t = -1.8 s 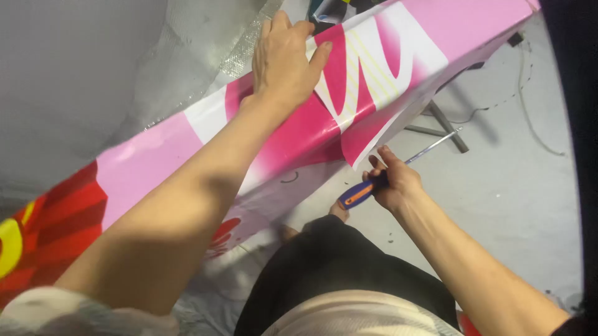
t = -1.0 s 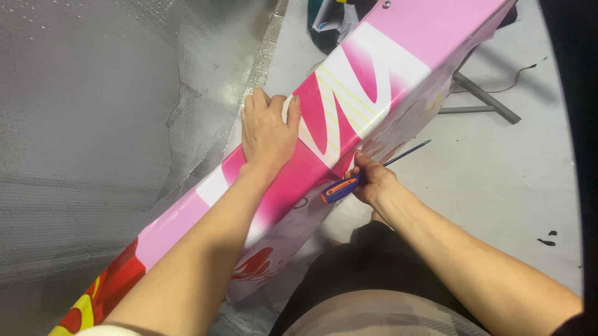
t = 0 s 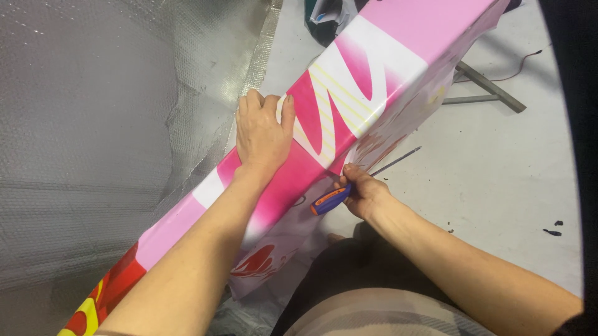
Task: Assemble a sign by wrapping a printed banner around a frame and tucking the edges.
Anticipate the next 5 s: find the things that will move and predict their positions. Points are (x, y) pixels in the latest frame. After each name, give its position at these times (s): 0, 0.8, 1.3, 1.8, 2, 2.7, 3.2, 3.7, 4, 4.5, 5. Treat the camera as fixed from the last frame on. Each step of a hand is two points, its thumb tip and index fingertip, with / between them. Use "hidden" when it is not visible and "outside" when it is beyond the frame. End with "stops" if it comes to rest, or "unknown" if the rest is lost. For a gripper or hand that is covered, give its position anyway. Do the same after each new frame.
blue and orange screwdriver: (355, 185) (353, 182) (348, 185) (346, 186) (355, 183) (344, 188) (391, 199) (398, 132) (351, 133) (340, 137) (217, 170)
pink and red floral banner: (238, 205) (240, 203) (241, 205) (242, 206) (242, 207) (244, 205) (224, 215) (206, 222) (167, 255) (167, 255) (157, 271)
left hand: (291, 97)/(280, 106) (294, 97)/(282, 109) (294, 98)/(281, 109) (296, 99)/(283, 109) (295, 99)/(283, 110) (297, 100)/(285, 110) (297, 102)/(283, 110) (296, 105)/(282, 106) (246, 117)/(238, 110) (132, 223)/(122, 213) (121, 240)/(117, 253)
right hand: (349, 165)/(348, 168) (349, 164)/(348, 162) (343, 161)/(342, 169) (339, 165)/(338, 172) (349, 157)/(349, 164) (345, 179)/(337, 180) (392, 184)/(392, 187) (391, 129)/(390, 91) (338, 148)/(336, 118) (330, 151)/(328, 126) (214, 186)/(215, 162)

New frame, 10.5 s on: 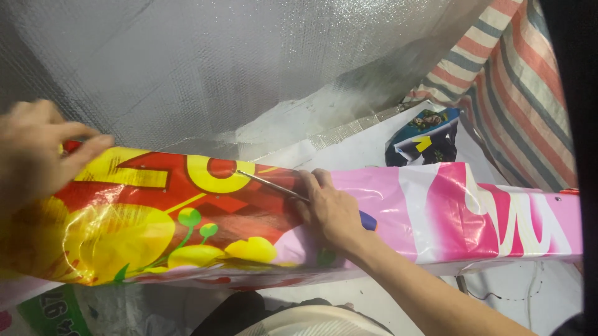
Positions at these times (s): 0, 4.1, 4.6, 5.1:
blue and orange screwdriver: (308, 200) (245, 129) (238, 182) (230, 179)
pink and red floral banner: (252, 224) (242, 208) (243, 216) (225, 220)
right hand: (294, 201)/(301, 172) (224, 136)/(225, 139) (226, 188)/(228, 155) (226, 185)/(229, 176)

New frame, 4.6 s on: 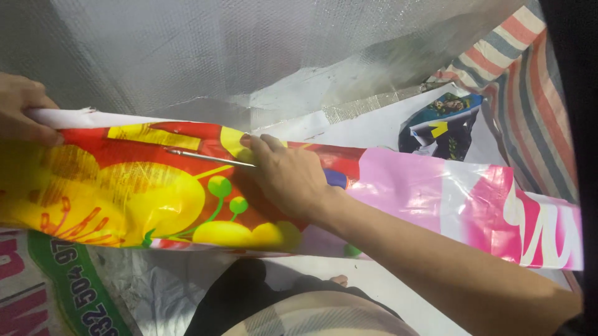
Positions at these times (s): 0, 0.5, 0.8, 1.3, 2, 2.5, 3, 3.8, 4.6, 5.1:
blue and orange screwdriver: (257, 167) (247, 162) (253, 158) (255, 162) (266, 165) (270, 171) (270, 175) (275, 175) (276, 176) (274, 180)
pink and red floral banner: (252, 201) (238, 204) (250, 218) (268, 229) (267, 219) (261, 223) (261, 229) (254, 231) (257, 229) (253, 226)
left hand: (53, 145)/(54, 143) (3, 215)/(1, 223) (82, 216)/(111, 223) (47, 247)/(104, 223) (90, 220)/(123, 221) (96, 221)/(114, 217) (62, 241)/(74, 237) outside outside (23, 109)/(7, 107)
right hand: (244, 172)/(250, 135) (243, 168)/(247, 158) (254, 165)/(258, 159) (257, 167)/(262, 164) (263, 171)/(269, 167) (267, 170)/(272, 173) (268, 175)/(277, 178) (268, 178)/(274, 174) (267, 182)/(271, 159) (260, 185)/(259, 158)

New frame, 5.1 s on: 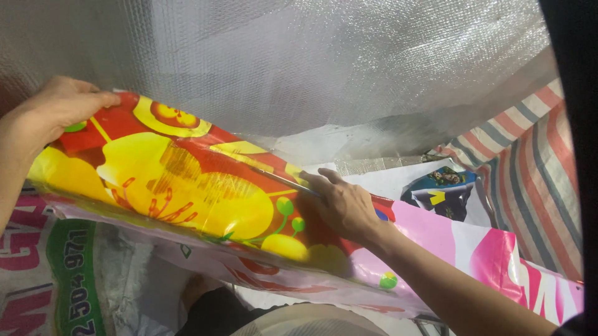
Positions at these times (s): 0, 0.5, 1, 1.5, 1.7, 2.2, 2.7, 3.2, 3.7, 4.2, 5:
blue and orange screwdriver: (316, 194) (265, 170) stops
pink and red floral banner: (285, 233) (279, 238) (275, 248) (277, 243) stops
left hand: (112, 99)/(96, 94) (113, 90)/(98, 90) (31, 222)/(48, 225) (84, 211)/(80, 198) (82, 211)/(83, 205) (80, 206)/(74, 199) (69, 215)/(62, 213) (71, 232)/(67, 233) (62, 294)/(58, 292) outside (63, 211)/(62, 208)
right hand: (306, 196)/(305, 174) (252, 184)/(270, 177) (254, 188)/(264, 181) (251, 188)/(260, 178) (250, 187)/(262, 179) (251, 187)/(266, 181) (249, 181)/(261, 177) (250, 178)/(265, 175) stops

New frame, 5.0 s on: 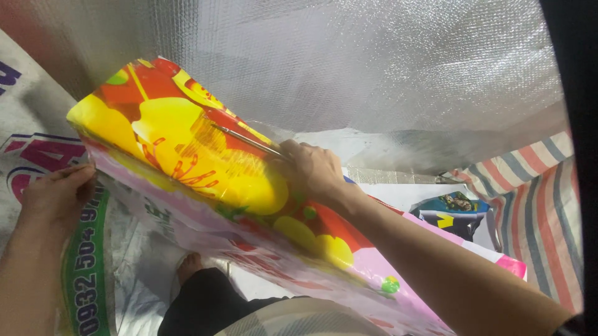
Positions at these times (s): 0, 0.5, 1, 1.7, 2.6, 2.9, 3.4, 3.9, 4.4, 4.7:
left hand: (88, 170)/(87, 167) (100, 161)/(99, 159) (95, 161)/(95, 160) (105, 162)/(102, 156) (101, 168)/(100, 161) (101, 165)/(100, 160) (92, 164)/(104, 169) (96, 166)/(97, 161) (132, 191)/(142, 193) (156, 200)/(150, 200)
right hand: (271, 161)/(284, 157) (275, 164)/(282, 161) (275, 165)/(281, 163) (274, 164)/(284, 165) (274, 165)/(287, 169) (276, 168)/(286, 169) (277, 168)/(285, 166) (274, 169)/(286, 171) (277, 170)/(284, 167) (279, 173)/(284, 162)

